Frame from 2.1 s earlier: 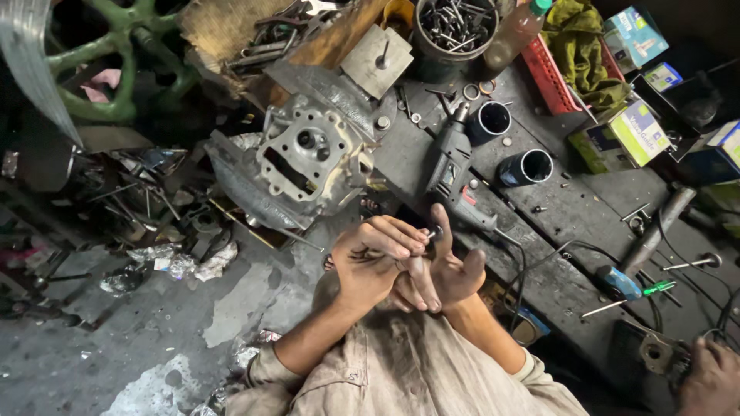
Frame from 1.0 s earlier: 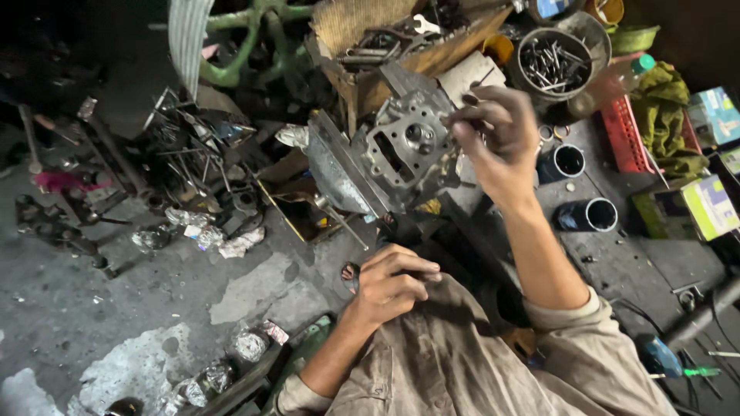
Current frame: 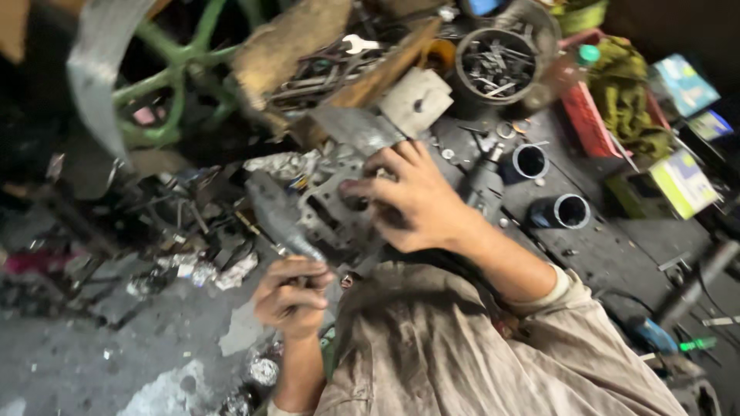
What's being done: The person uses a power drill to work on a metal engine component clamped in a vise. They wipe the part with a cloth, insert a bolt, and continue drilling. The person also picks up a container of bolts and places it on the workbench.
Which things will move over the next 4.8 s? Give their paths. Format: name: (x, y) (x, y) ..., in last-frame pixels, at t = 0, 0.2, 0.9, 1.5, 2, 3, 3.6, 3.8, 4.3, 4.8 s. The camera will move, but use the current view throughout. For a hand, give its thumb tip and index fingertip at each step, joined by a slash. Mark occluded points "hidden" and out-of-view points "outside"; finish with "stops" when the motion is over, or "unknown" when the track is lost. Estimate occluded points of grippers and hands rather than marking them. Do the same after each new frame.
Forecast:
metal engine valve: (353, 194) (351, 194) (350, 204) (353, 215) (360, 220) hidden hidden hidden hidden hidden
left hand: (327, 283)/(322, 293) (336, 261)/(322, 280) (370, 233)/(339, 200) (372, 229)/(357, 203) (369, 228)/(358, 213) (380, 235)/(368, 205) (386, 233)/(363, 194) (389, 235)/(367, 194) (388, 226)/(374, 198) (380, 219)/(373, 204)
right hand: (377, 211)/(347, 187) (371, 229)/(351, 195) (433, 204)/(408, 201) (412, 213)/(392, 209) (410, 217)/(390, 211) (405, 220)/(384, 213) (406, 214)/(383, 217) (407, 211)/(385, 213) (406, 209)/(390, 206) (456, 103)/(472, 102)

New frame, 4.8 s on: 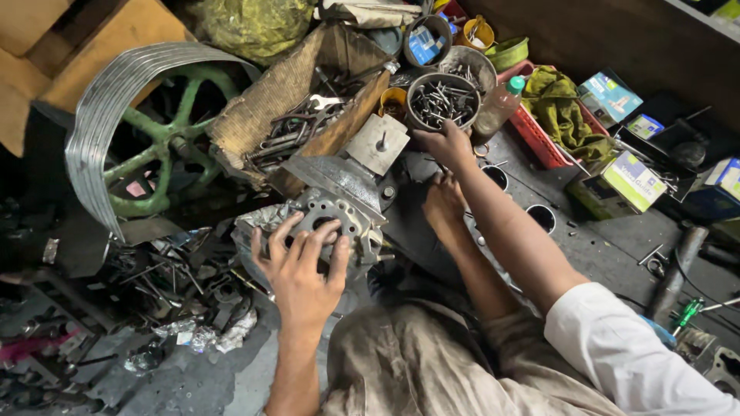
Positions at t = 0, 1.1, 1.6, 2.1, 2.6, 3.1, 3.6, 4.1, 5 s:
left hand: (345, 238)/(337, 226) (349, 247)/(340, 232) (346, 249)/(337, 238) (345, 256)/(338, 243) (362, 277)/(337, 239) (360, 281)/(343, 234) (363, 290)/(335, 233) (360, 288)/(324, 230) (358, 291)/(325, 231)
right hand: (418, 136)/(433, 134) (418, 221)/(415, 206) (364, 268)/(354, 256) (362, 256)/(361, 246) (410, 202)/(414, 199) (422, 197)/(421, 194) (365, 253)/(354, 250) (377, 249)/(356, 248) (378, 253)/(352, 246)

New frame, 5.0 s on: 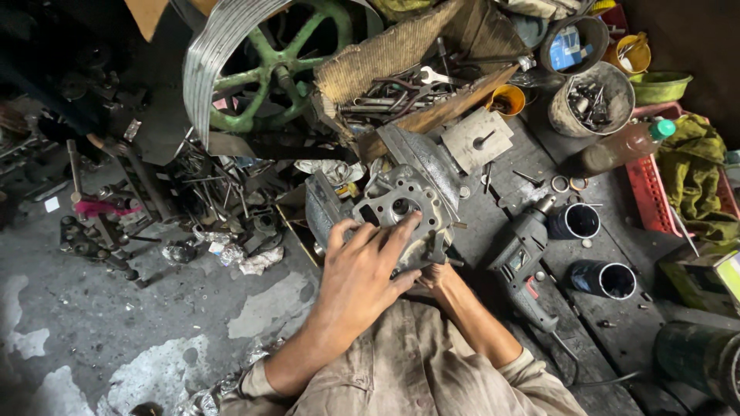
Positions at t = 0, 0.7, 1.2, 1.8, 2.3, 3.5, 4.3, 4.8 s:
plastic bottle with green cap: (622, 148) (622, 148) (622, 148) (649, 131) (523, 170) (592, 153) (510, 168) (668, 92)
left hand: (417, 277)/(413, 208) (410, 273)/(398, 245) (438, 280)/(435, 269) (426, 242)/(423, 227) (434, 250)/(434, 237) (431, 244)/(431, 228) (432, 244)/(435, 222) (429, 243)/(431, 227)
right hand: (429, 245)/(403, 227) (422, 238)/(422, 233) (454, 247)/(456, 228) (614, 130)/(662, 115) (486, 174)/(475, 181) (548, 161)/(617, 124) (477, 185)/(461, 194) (626, 104)/(697, 74)

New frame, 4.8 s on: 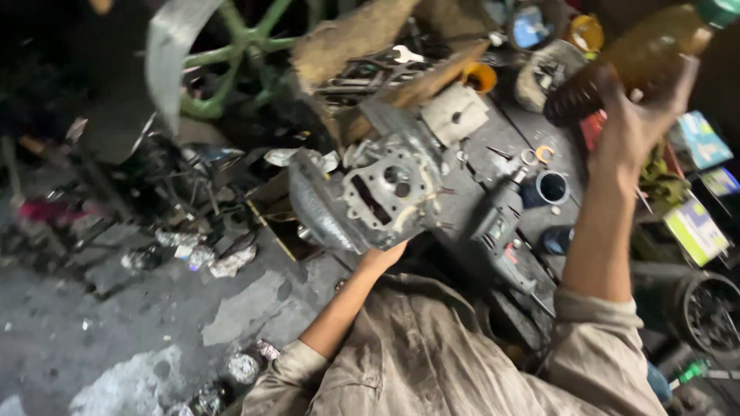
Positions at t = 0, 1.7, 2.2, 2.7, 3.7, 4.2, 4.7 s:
grey power drill: (499, 229) (499, 229) (499, 229) (499, 229) (499, 229) (514, 231) (417, 348)
plastic bottle with green cap: (636, 60) (564, 122) stops
olive green cloth: (659, 176) hidden (401, 185) (444, 182) (506, 119) stops
left hand: (410, 226)/(411, 210) (407, 228)/(411, 211) (407, 229)/(405, 211) (409, 241)/(410, 218) (409, 235)/(404, 211) (424, 258)/(431, 254) (435, 327)/(439, 285)

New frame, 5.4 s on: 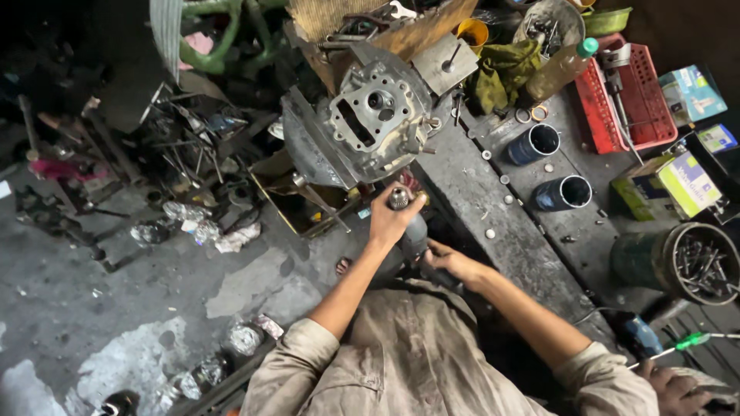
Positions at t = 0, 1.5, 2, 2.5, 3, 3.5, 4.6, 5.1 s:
grey power drill: (414, 235) (466, 222) (449, 212) (444, 203) (439, 200) (434, 201) (429, 206) (428, 205)
left hand: (426, 199)/(414, 203) (439, 171)/(432, 177) (436, 170)/(429, 173) (430, 173)/(428, 181) (428, 169)/(425, 177) (424, 165)/(422, 164) stops
right hand: (422, 257)/(413, 243) (440, 239)/(449, 225) (435, 236)/(445, 215) (439, 240)/(431, 221) (436, 234)/(430, 215) stops

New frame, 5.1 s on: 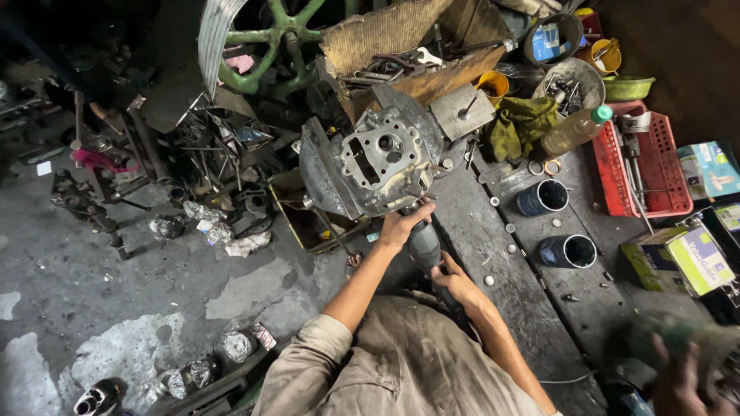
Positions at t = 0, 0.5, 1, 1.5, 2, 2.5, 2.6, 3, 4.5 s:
left hand: (431, 209)/(428, 205) (431, 210)/(427, 206) (432, 208)/(427, 206) (431, 206)/(424, 205) (430, 203)/(425, 201) (428, 201)/(426, 201) (428, 200)/(427, 201) (426, 199)/(426, 196) (421, 197)/(422, 198)

